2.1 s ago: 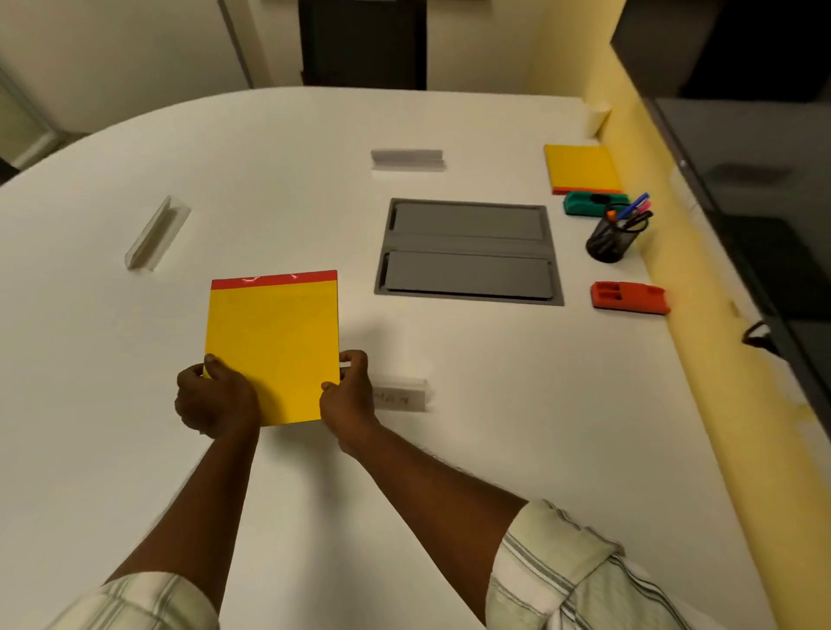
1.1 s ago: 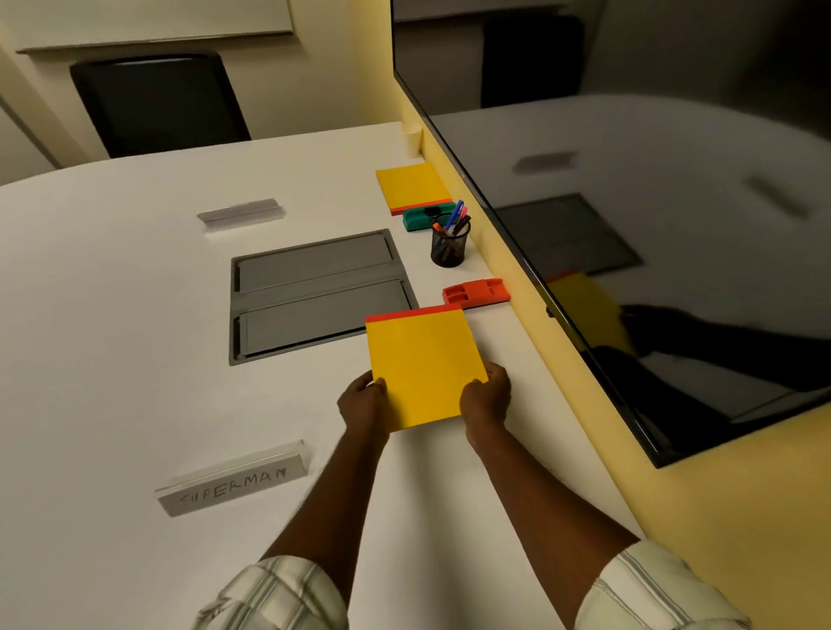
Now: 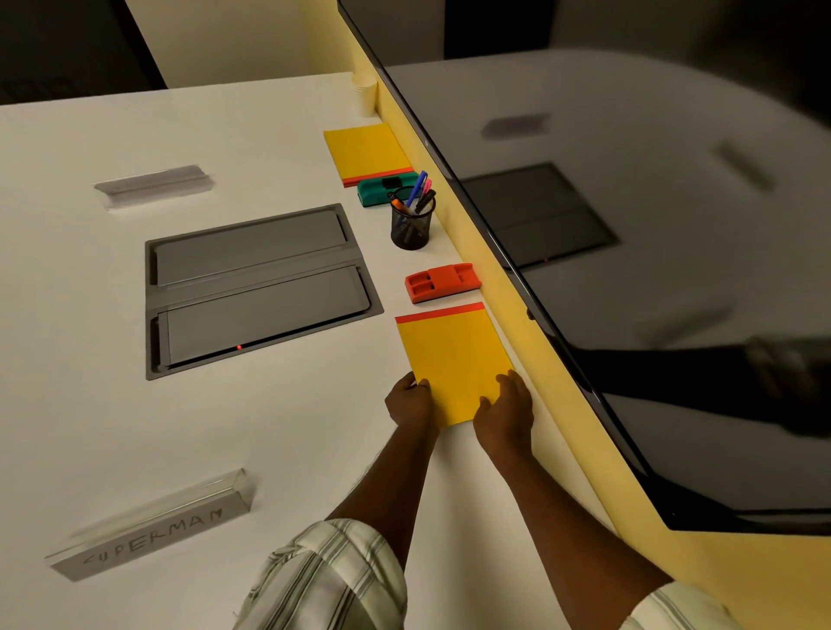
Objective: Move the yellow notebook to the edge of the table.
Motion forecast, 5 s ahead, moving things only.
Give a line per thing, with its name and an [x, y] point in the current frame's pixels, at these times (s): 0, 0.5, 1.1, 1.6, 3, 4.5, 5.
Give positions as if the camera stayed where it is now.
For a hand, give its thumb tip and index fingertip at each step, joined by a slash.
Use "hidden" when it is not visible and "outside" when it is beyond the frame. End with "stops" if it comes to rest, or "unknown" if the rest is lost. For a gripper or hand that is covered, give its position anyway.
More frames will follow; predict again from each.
yellow notebook with red binding: [456, 361] [471, 360] [470, 358] [472, 358] [499, 436] hidden hidden
left hand: [425, 386]/[415, 376] [424, 390]/[431, 388] [439, 387]/[431, 385] [443, 395]/[431, 386] [343, 565]/[325, 547] unknown
right hand: [484, 398]/[498, 376] [455, 412]/[466, 389] [444, 422]/[465, 388] [446, 424]/[467, 388] [360, 586]/[359, 526] unknown

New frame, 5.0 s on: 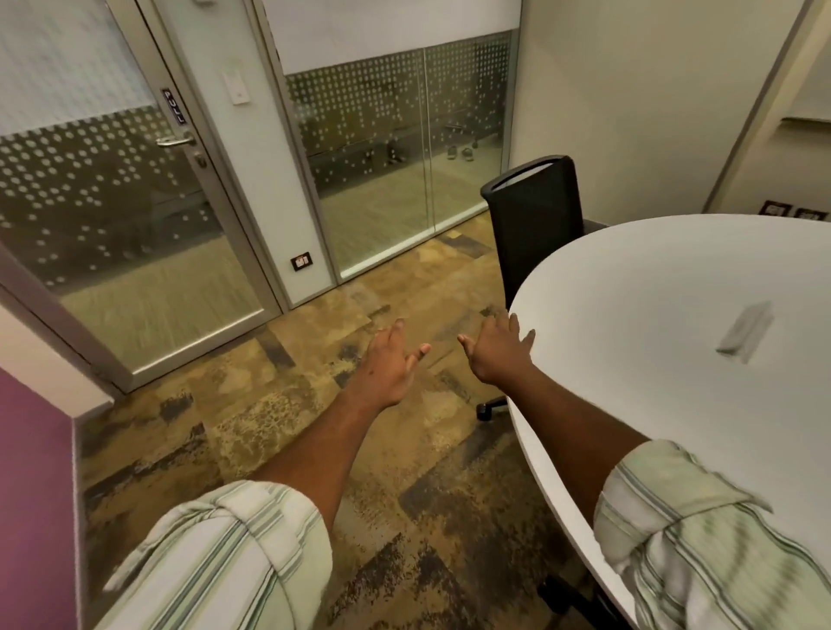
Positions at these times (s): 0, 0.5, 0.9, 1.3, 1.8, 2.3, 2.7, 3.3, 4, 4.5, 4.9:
left hand: [421, 342]/[396, 316] [360, 258]/[356, 246] [368, 204]/[366, 194] [401, 175]/[398, 169] [437, 163]/[435, 161] [485, 151]/[488, 150] [537, 140]/[539, 140] [624, 125]/[631, 125] [733, 121]/[745, 119] outside outside
right hand: [459, 332]/[486, 317] [389, 263]/[412, 259] [382, 216]/[403, 210] [406, 186]/[423, 180] [439, 169]/[455, 166] [485, 157]/[502, 157] [538, 145]/[555, 145] [624, 133]/[642, 133] [738, 127]/[759, 130] outside outside

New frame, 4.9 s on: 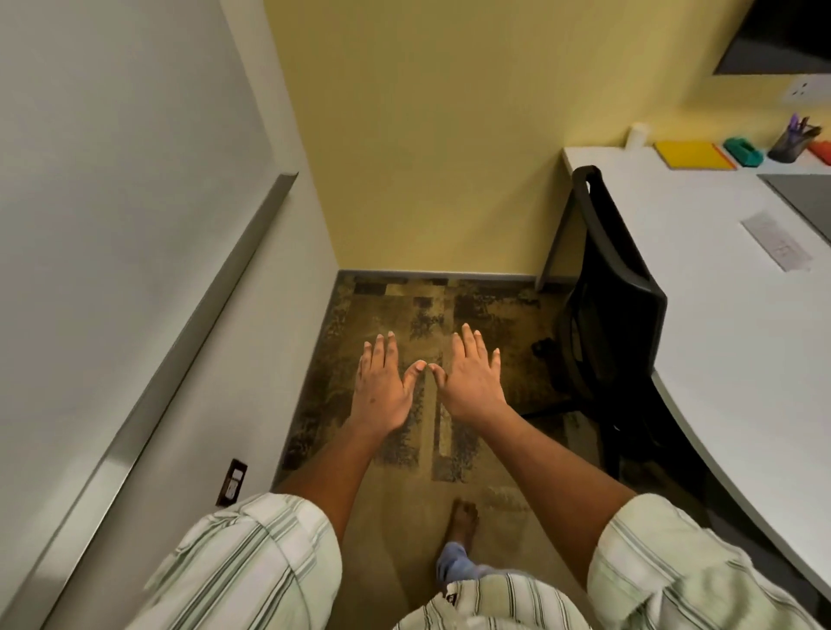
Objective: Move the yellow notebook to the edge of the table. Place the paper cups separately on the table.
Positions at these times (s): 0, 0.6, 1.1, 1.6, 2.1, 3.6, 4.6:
white paper cup stack: [636, 138] [636, 138] [636, 138] [636, 138] [636, 138] [636, 138] [634, 121]
left hand: [419, 364]/[389, 334] [442, 223]/[419, 207] [482, 162]/[468, 148] [514, 132]/[506, 127] [555, 109]/[550, 99] [621, 108]/[623, 100] [620, 111]/[638, 88]
right hand: [433, 360]/[458, 332] [451, 220]/[471, 209] [485, 173]/[506, 168] [521, 137]/[543, 134] [573, 120]/[594, 118] [631, 130]/[648, 129] [624, 99]/[630, 101]

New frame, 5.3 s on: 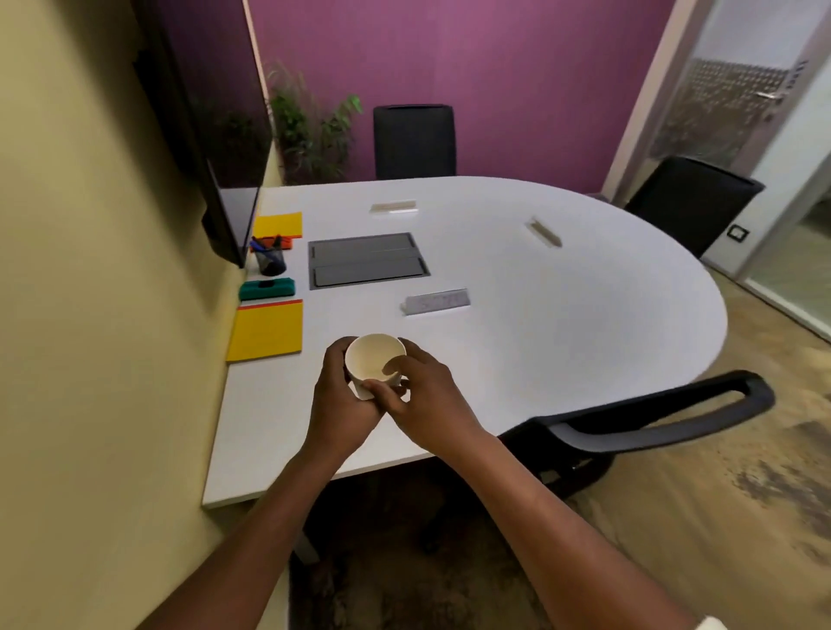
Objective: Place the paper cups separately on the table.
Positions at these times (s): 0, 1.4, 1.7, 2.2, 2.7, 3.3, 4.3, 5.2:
white paper cup stack: [375, 364] [655, 306] [680, 302] [717, 289] [659, 266] [595, 262] [546, 290] [521, 310]
white paper cup: hidden hidden hidden hidden hidden hidden [571, 230] [489, 283]
left hand: [403, 393]/[367, 341] [737, 316]/[700, 278] [761, 307]/[743, 270] [803, 291]/[784, 257] [720, 262]/[705, 232] [647, 251]/[629, 229] [583, 265]/[561, 260] [556, 283]/[529, 284]
right hand: [375, 382]/[389, 374] [717, 311]/[714, 308] [755, 302]/[744, 273] [808, 287]/[779, 253] [727, 254]/[708, 231] [646, 247]/[620, 228] [584, 234]/[563, 215] [496, 288]/[490, 276]

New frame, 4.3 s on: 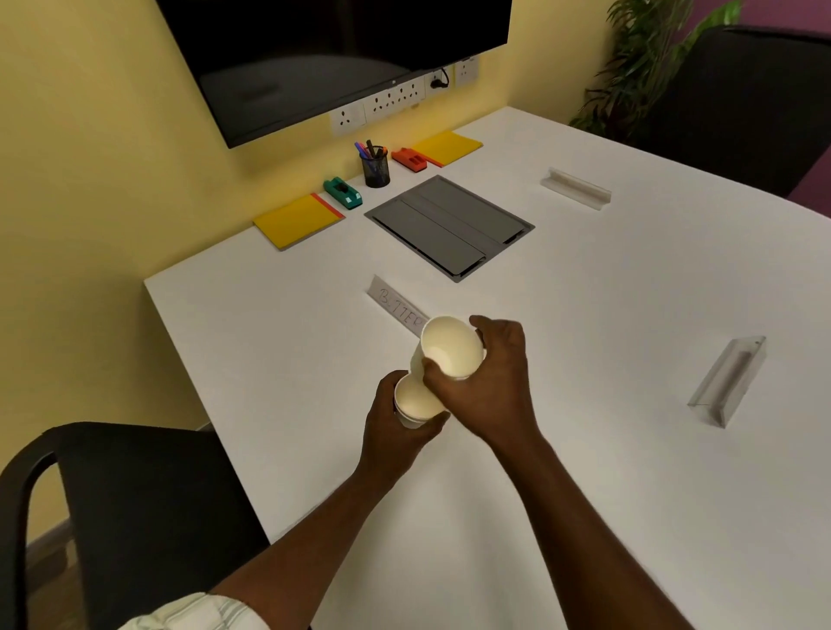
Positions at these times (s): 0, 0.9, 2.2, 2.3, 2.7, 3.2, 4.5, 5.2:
white paper cup stack: [417, 400] [376, 381] [494, 547] [507, 594] outside hidden hidden hidden
left hand: [450, 422]/[418, 378] [402, 400]/[366, 361] [540, 621]/[479, 479] outside/[494, 515] outside unknown
right hand: [423, 368]/[472, 317] [422, 345]/[450, 331] [554, 533]/[530, 485] [574, 594]/[541, 544] outside unknown

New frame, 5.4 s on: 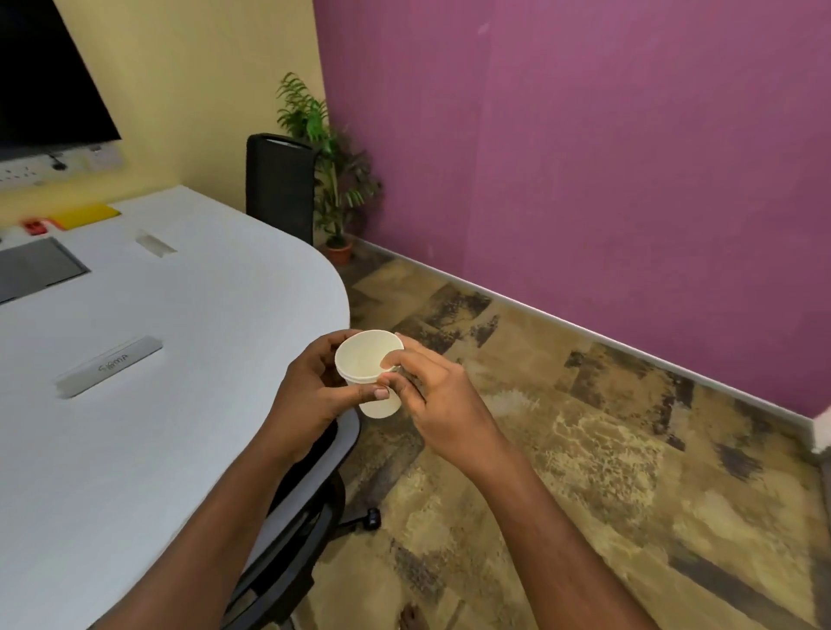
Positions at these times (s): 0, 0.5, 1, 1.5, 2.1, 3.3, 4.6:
white paper cup stack: [370, 370] [363, 277] [360, 240] [320, 237] [224, 259] [188, 288] [226, 249]
white paper cup: hidden hidden hidden hidden [219, 205] [173, 288] [199, 239]
left hand: [387, 395]/[367, 338] [385, 286]/[356, 255] [378, 251]/[345, 229] [335, 245]/[305, 231] [245, 260]/[209, 258] [207, 283]/[168, 293] [243, 253]/[210, 240]
right hand: [388, 377]/[385, 368] [378, 282]/[372, 277] [372, 242]/[369, 244] [332, 235]/[332, 236] [228, 221]/[225, 221] [184, 302]/[187, 304] [247, 259]/[226, 252]

